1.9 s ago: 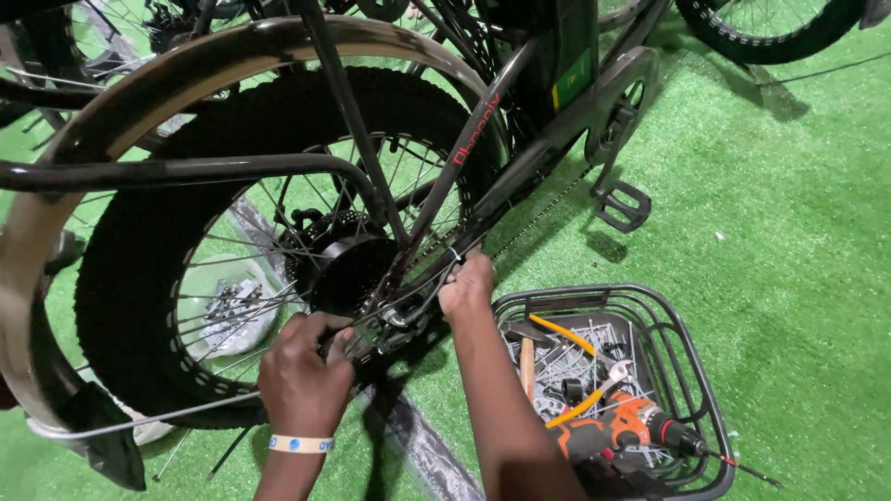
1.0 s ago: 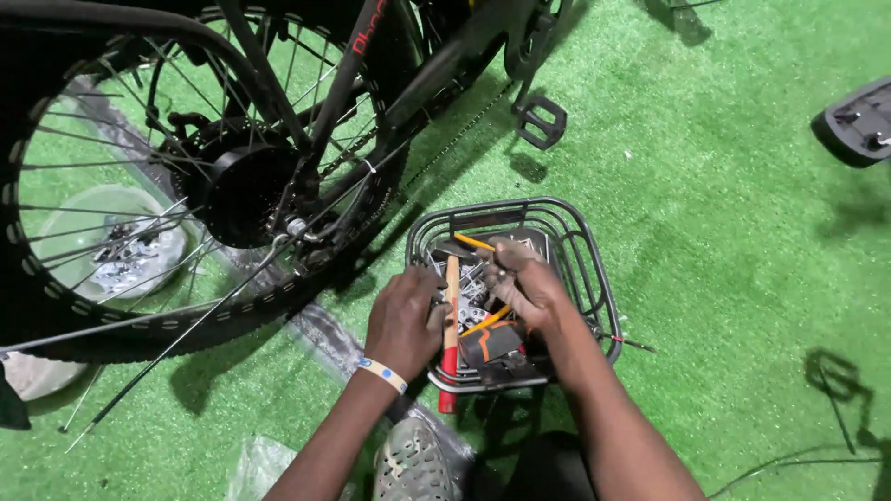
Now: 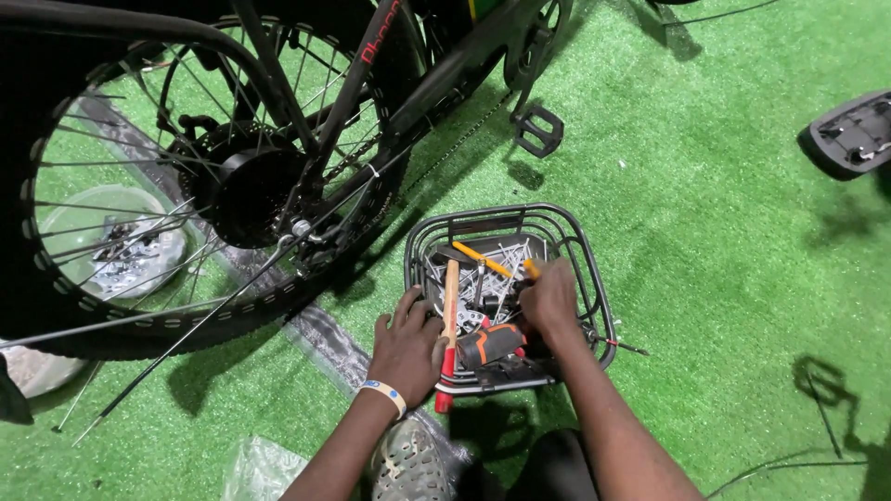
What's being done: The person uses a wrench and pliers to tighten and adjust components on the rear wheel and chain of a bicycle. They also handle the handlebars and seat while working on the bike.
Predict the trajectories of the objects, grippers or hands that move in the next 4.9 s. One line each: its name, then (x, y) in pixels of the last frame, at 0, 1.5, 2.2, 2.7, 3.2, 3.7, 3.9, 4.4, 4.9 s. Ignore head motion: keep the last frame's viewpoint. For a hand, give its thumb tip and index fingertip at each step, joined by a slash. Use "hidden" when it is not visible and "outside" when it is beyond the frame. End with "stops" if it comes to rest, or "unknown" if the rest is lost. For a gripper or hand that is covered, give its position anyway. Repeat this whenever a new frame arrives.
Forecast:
yellow-handled pliers: (512, 269) (481, 276) (479, 293) stops
small silver wrench: hidden hidden hidden hidden (413, 274) (279, 411) (295, 366) (318, 343) (339, 319)
short black gear cable with bare wire end: (184, 338) (184, 338) (184, 338) (184, 338) (117, 385) (228, 258) (247, 278) (262, 314) (286, 309)
left hand: (446, 340)/(438, 333) (439, 351)/(431, 332) (444, 347)/(433, 342) (455, 359)/(438, 346) (230, 299)/(223, 281) (207, 281)/(198, 251) (213, 284)/(199, 257) (231, 318)/(229, 289) (267, 326)/(250, 302)
right hand: (540, 291)/(533, 276) (490, 289)/(502, 274) (529, 254)/(535, 245) (483, 265)/(479, 268) (388, 277)/(394, 287) (248, 368)/(243, 384) (284, 319)/(283, 319) (308, 298)/(309, 303) (348, 281)/(341, 284)

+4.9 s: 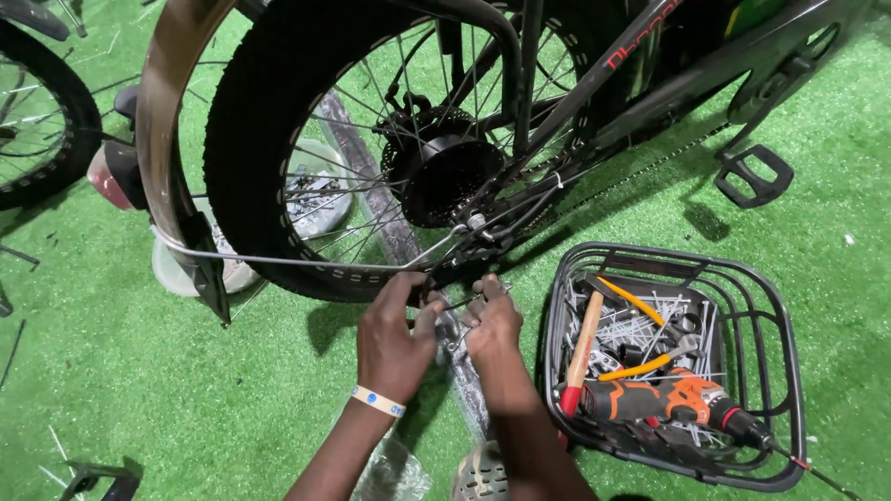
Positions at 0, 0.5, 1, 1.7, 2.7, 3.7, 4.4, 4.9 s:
hammer with wooden and red handle: (581, 355) (581, 355) (581, 355) (581, 355) (581, 355) (581, 355) (592, 349) (612, 337)
small silver wrench: (480, 315) (442, 309) (447, 306) (446, 311) (531, 323) hidden hidden hidden
short black gear cable with bare wire end: (434, 289) (404, 285) (403, 284) (401, 284) (360, 285) stops
left hand: (432, 306)/(424, 278) (396, 292)/(406, 282) (401, 290)/(410, 278) (395, 296)/(405, 280) (426, 320)/(412, 278) (594, 399)/(584, 392) (582, 392)/(576, 389) (586, 396)/(581, 374)
right hand: (498, 279)/(491, 281) (440, 276)/(445, 273) (443, 271)/(451, 272) (444, 279)/(451, 275) (533, 280)/(528, 266) (669, 329)/(661, 309) (599, 357)/(608, 334) (616, 352)/(626, 349)

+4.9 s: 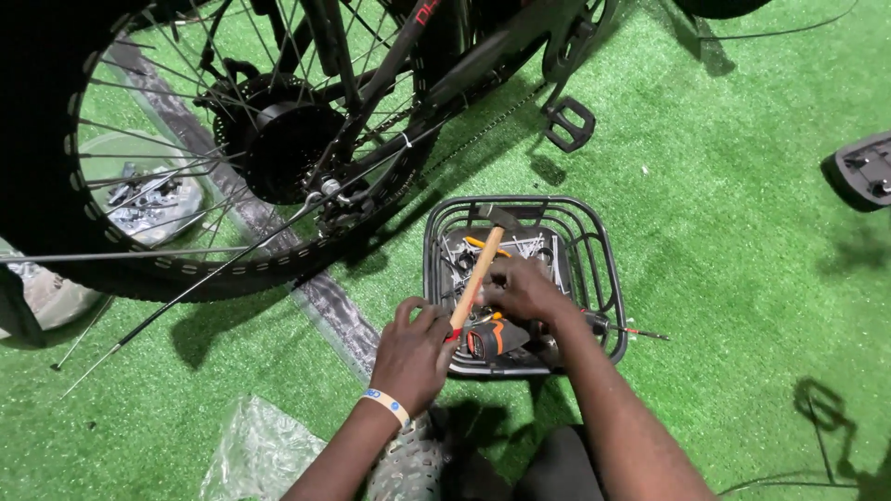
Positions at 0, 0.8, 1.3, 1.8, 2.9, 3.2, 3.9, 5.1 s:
hammer with wooden and red handle: (472, 287) (466, 303) (459, 294) (462, 295) (471, 303) (449, 332) stops
red-handled cable cutters: hidden hidden hidden hidden (575, 215) (456, 232) (411, 190) (405, 175)
left hand: (454, 343)/(449, 325) (461, 333)/(461, 302) (447, 330)/(451, 267) (443, 325)/(444, 292) (462, 310)/(464, 289) (425, 247)/(422, 249) (377, 209)/(373, 200) (378, 198)/(373, 197)
right hand: (479, 301)/(487, 296) (488, 315)/(477, 305) (480, 293)/(480, 272) (485, 276)/(488, 253) (583, 191)/(579, 197) (454, 223)/(469, 219) (426, 176)/(407, 193) (428, 161)/(398, 184)

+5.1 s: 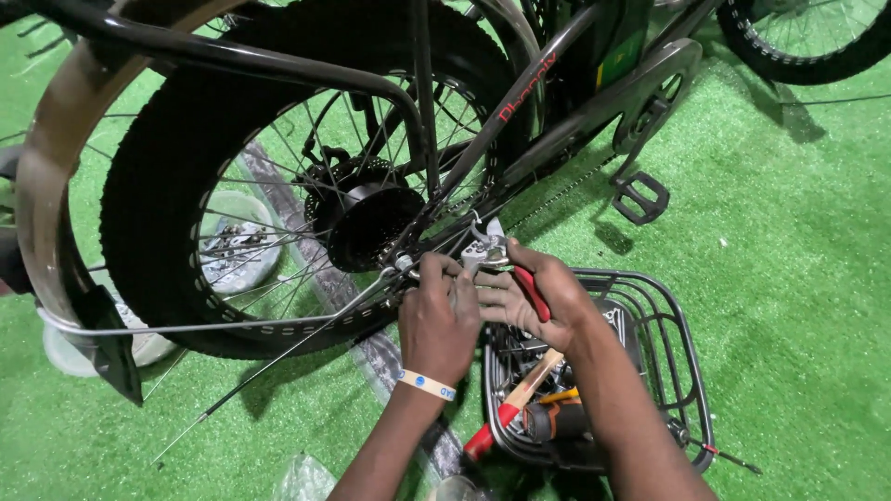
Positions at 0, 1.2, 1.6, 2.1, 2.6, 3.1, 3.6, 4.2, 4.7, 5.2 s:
red-handled cable cutters: (498, 264) (504, 260) (514, 277) (576, 353) (601, 352) (600, 372) stops
short black gear cable with bare wire end: (290, 349) (290, 349) (290, 349) (290, 349) (290, 349) (290, 349) (282, 420) (268, 440) (265, 379) (310, 377)
left hand: (466, 280)/(459, 276) (494, 275)/(490, 262) (491, 300)/(486, 290) (490, 288)/(471, 254) (479, 264)/(466, 217) (444, 297)/(445, 283) (345, 346)/(364, 310) (339, 344)/(342, 319) (342, 312)/(357, 293) (397, 325)/(393, 296)
right hand: (512, 239)/(479, 258) (513, 239)/(492, 254) (524, 261)/(513, 262) (547, 339)/(566, 343) (586, 347)/(609, 339) (502, 283)/(509, 269) (497, 210)/(503, 204) (464, 284)/(459, 281) (447, 286)/(444, 275) (549, 292)/(543, 284)

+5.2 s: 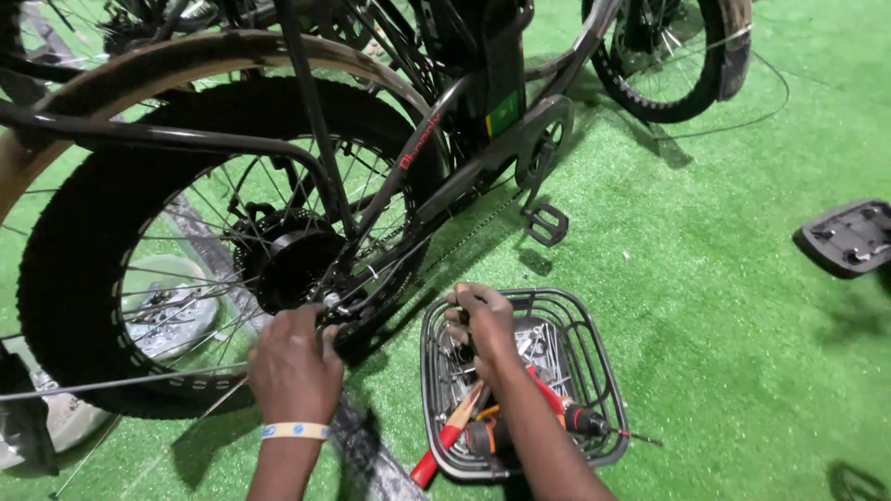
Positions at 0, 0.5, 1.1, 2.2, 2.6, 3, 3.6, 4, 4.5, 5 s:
black wire basket: (523, 384) (521, 356) (505, 342) (633, 361) (689, 333) (679, 356) (602, 363) (644, 360) (682, 272) (655, 264)
short black gear cable with bare wire end: (237, 390) (310, 159) stops
left hand: (324, 335)/(318, 308) (458, 359)/(424, 325) (424, 358)/(406, 349) (571, 335)/(521, 355) (609, 346)/(592, 361) (604, 371)/(567, 396) (562, 398)/(519, 441) (620, 385)/(578, 425) (672, 294)/(648, 336) (662, 215)/(655, 247)
right hand: (463, 289)/(460, 284) (583, 308)/(602, 299) (587, 318)/(588, 331) (780, 288)/(773, 310) (841, 195)/(831, 230) (780, 234)/(785, 254) (689, 220)/(676, 221) (725, 233)/(747, 232) (781, 94)/(762, 110) (717, 146)/(714, 167)

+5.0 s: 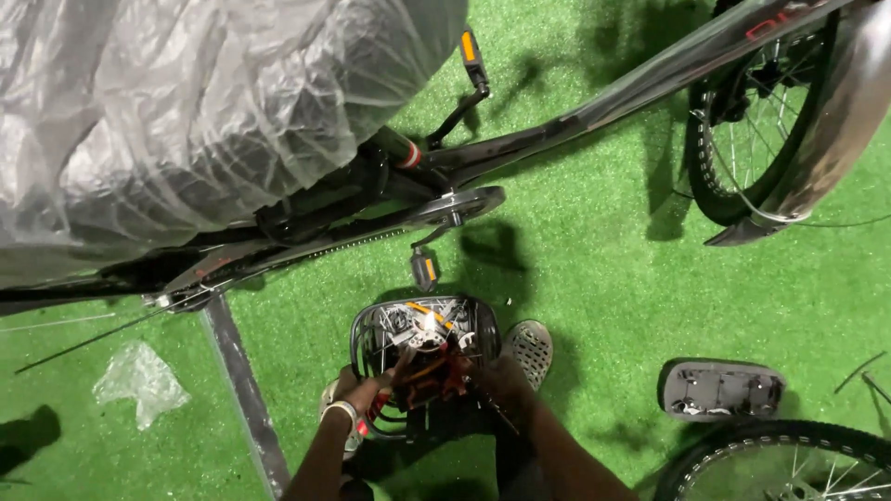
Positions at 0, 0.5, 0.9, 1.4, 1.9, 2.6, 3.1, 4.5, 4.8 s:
black wire basket: (425, 365) (450, 332) stops
long black cable: (849, 224) (849, 224) (849, 224) (849, 224) (849, 224) (849, 224) outside outside outside
left hand: (389, 377)/(381, 382) (434, 371)/(418, 342) (467, 256)/(514, 208) (401, 75)/(361, 17) (400, 47)/outside (469, 142)/(416, 77) (450, 160)/(407, 109) (474, 149)/(434, 93) (470, 154)/(436, 103)
right hand: (465, 366)/(482, 361) (510, 332)/(512, 320) (596, 249)/(603, 226) (560, 291)/(567, 266) (543, 250)/(544, 234) (689, 119)/(703, 115) (682, 125)/(659, 119) (689, 130)/(689, 123) (688, 134)/(691, 112)

